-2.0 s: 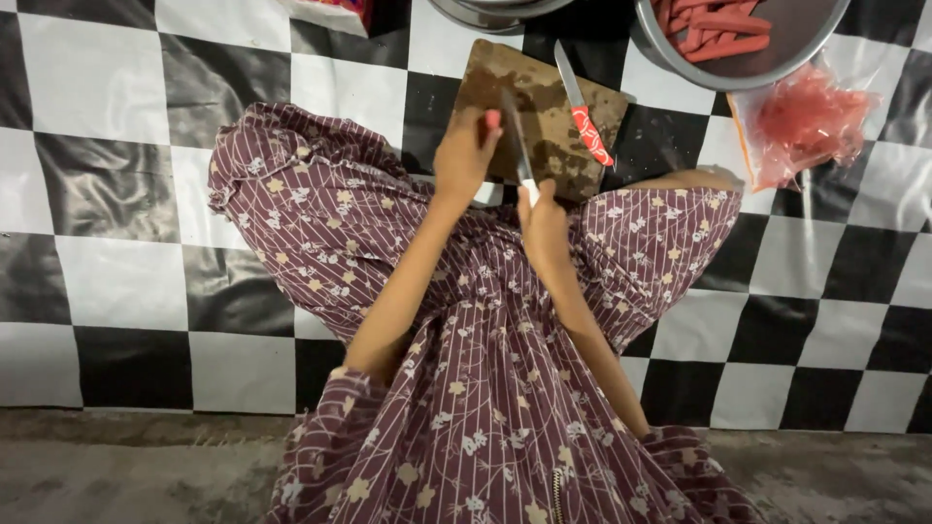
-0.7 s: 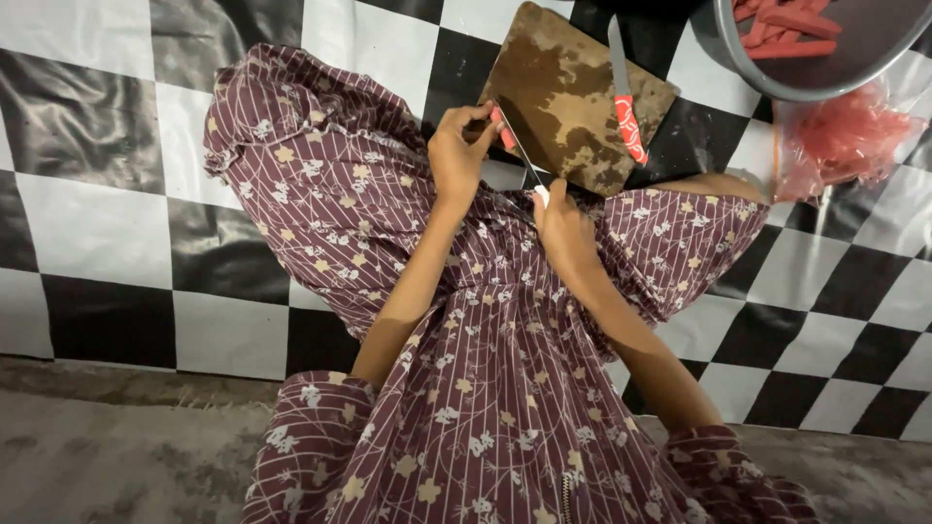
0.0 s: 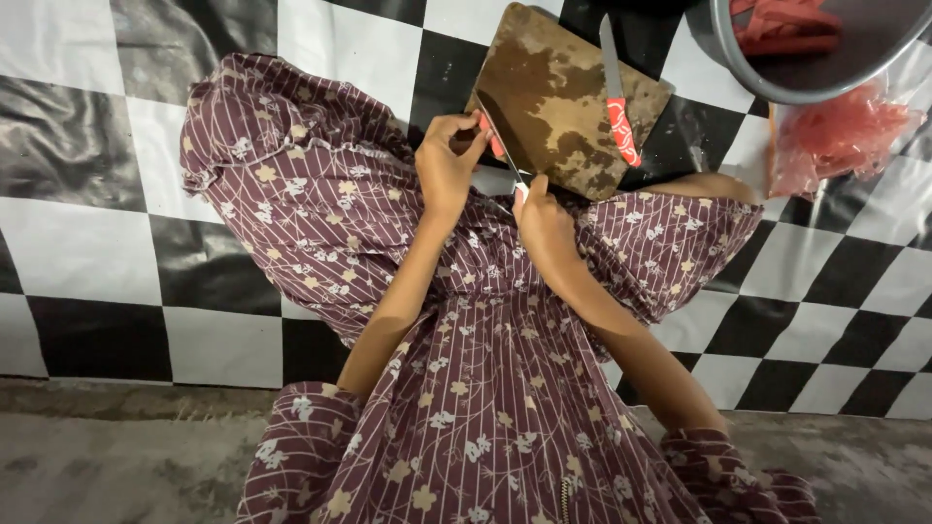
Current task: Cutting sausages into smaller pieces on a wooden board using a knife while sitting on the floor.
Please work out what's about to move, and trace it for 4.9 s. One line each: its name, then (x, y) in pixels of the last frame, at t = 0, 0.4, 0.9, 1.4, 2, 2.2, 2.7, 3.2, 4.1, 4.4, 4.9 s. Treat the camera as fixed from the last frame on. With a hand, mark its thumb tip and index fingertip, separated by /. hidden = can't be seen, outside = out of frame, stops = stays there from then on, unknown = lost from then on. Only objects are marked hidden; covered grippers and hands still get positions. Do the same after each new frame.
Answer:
white-handled knife: (507, 154) (503, 151) (512, 161) (508, 169) (500, 159) (498, 159) (498, 145) (566, 166) (622, 179) (624, 177) (617, 170)
short pink sausage piece: (491, 135) (491, 143) (485, 145) (488, 153) (485, 151) (485, 152) (486, 149) (508, 150) (542, 131) hidden hidden
left hand: (485, 133)/(472, 123) (489, 142)/(477, 128) (481, 142)/(473, 129) (476, 141)/(474, 133) (472, 141)/(472, 134) (473, 140)/(472, 135) (475, 142)/(470, 133) (510, 144)/(478, 127) (556, 133)/(531, 118) (536, 122)/(534, 117) (727, 82)/(756, 74)
right hand: (517, 192)/(536, 191) (513, 188)/(533, 183) (521, 205)/(543, 194) (524, 209)/(538, 207) (520, 200)/(536, 196) (517, 197)/(535, 192) (509, 189)/(531, 177) (550, 214)/(567, 198) (598, 220)/(586, 222) (594, 220)/(586, 223) (588, 213)/(583, 209)

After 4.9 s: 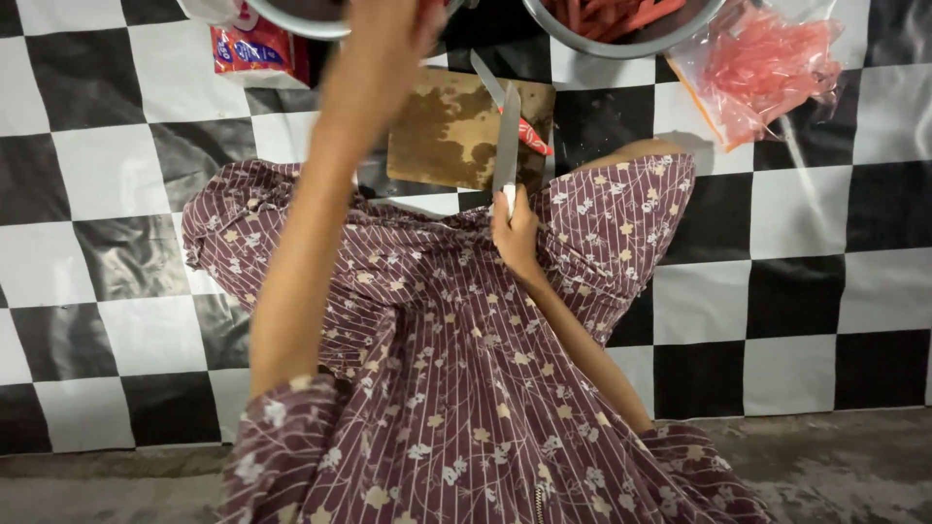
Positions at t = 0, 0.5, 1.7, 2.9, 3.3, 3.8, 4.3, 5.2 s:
white-handled knife: (508, 151) (596, 172) (537, 150) (428, 179) (429, 176) (429, 178) (432, 177) (439, 166)
pink sausage: hidden hidden (436, 171) (432, 174) (433, 175) (429, 178) (428, 178) (394, 170)
left hand: (447, 32)/(457, 17) (570, 15)/outside (413, 191)/(409, 191) (375, 185)/(414, 185) (378, 186)/(413, 186) (379, 191)/(407, 190) (360, 199)/(379, 202) (408, 190)/(390, 184)
right hand: (496, 196)/(494, 194) (562, 194)/(552, 191) (512, 190)/(520, 186) (446, 209)/(458, 195) (445, 210)/(457, 196) (449, 210)/(460, 194) (451, 208)/(461, 194) (452, 203)/(466, 188)

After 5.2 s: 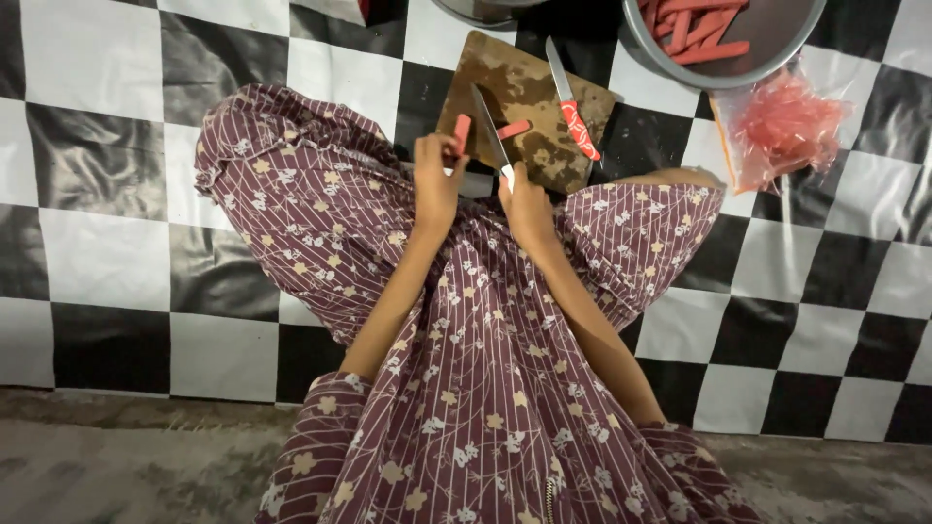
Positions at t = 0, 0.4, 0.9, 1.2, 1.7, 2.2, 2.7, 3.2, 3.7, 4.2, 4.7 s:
white-handled knife: (495, 141) (482, 139) (480, 155) (479, 155) (475, 148) (480, 144) (477, 150) (475, 154) (474, 154) (470, 150) (471, 145)
left hand: (467, 156)/(456, 146) (473, 144)/(462, 137) (465, 143)/(451, 135) (463, 143)/(446, 119) (465, 141)/(450, 124) (464, 142)/(451, 127) (458, 141)/(450, 127) (454, 141)/(443, 125) (454, 139)/(442, 130) (453, 141)/(439, 132) (455, 143)/(442, 138)
right hand: (500, 182)/(514, 170) (491, 181)/(505, 168) (488, 199)/(504, 187) (488, 197)/(503, 192) (487, 191)/(501, 185) (486, 185)/(501, 175) (487, 194)/(505, 180) (488, 197)/(503, 189) (486, 196)/(503, 186) (483, 190)/(499, 185) (485, 187)/(495, 185)

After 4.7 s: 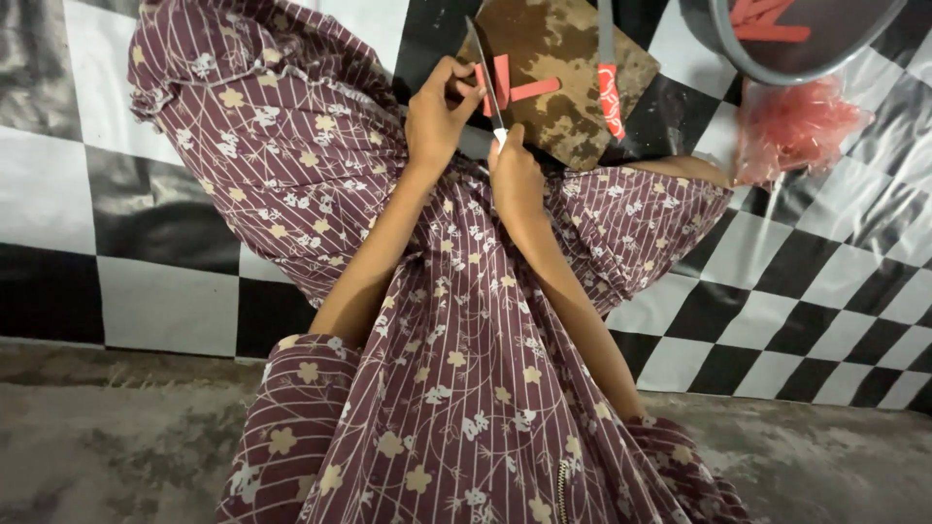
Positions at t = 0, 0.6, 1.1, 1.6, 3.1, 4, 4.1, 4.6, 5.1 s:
white-handled knife: (491, 93) (524, 95) (607, 128) (609, 124) (557, 113) (494, 99) (492, 98) (492, 99) (489, 90)
pink sausage: (485, 89) (502, 87) (515, 68) (520, 74) hidden hidden hidden hidden hidden
pink sausage half: (534, 89) (534, 89) (534, 89) (534, 89) (473, 75) stops
left hand: (481, 92)/(468, 83) (496, 91)/(479, 75) (523, 69)/(494, 51) (534, 58)/(516, 55) (478, 67)/(452, 58) (476, 76)/(460, 63) stops
right hand: (499, 147)/(510, 146) (510, 146)/(524, 140) (570, 169)/(561, 173) (576, 169)/(564, 172) (531, 158)/(543, 154) (494, 151)/(514, 141) (493, 151)/(513, 142) (498, 150)/(516, 137) (495, 143)/(513, 134)

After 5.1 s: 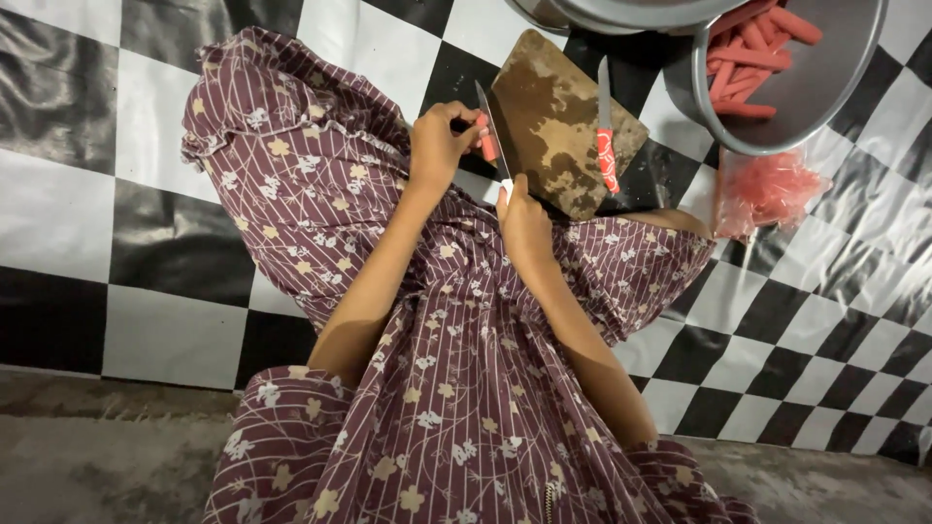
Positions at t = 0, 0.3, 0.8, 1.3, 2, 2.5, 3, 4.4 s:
white-handled knife: (497, 146) (492, 144) (487, 134) (494, 156) (494, 162) (490, 158) (486, 154) (545, 166)
right hand: (500, 192)/(517, 184) (499, 189)/(515, 181) (493, 178)/(507, 173) (501, 203)/(515, 195) (500, 208)/(511, 207) (498, 204)/(513, 198) (495, 199)/(511, 196) (530, 207)/(540, 199)

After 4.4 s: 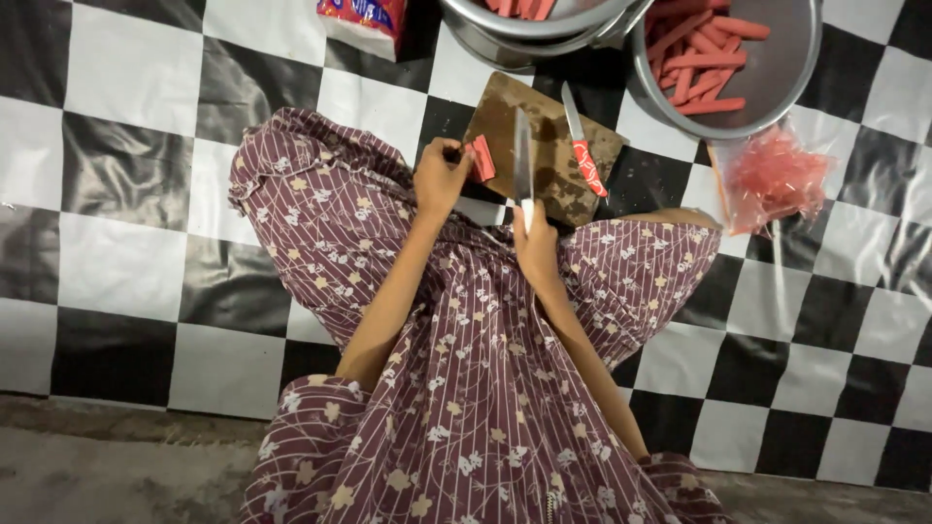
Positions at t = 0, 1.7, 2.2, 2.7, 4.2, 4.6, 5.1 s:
white-handled knife: (523, 172) (647, 212) (645, 205) (649, 202) (495, 150) stops
pink sausage: hidden hidden hidden (680, 88) (493, 162) stops
right hand: (514, 208)/(526, 203) (611, 222)/(603, 218) (613, 214)/(609, 210) (617, 210)/(608, 208) (501, 192)/(509, 179) stops

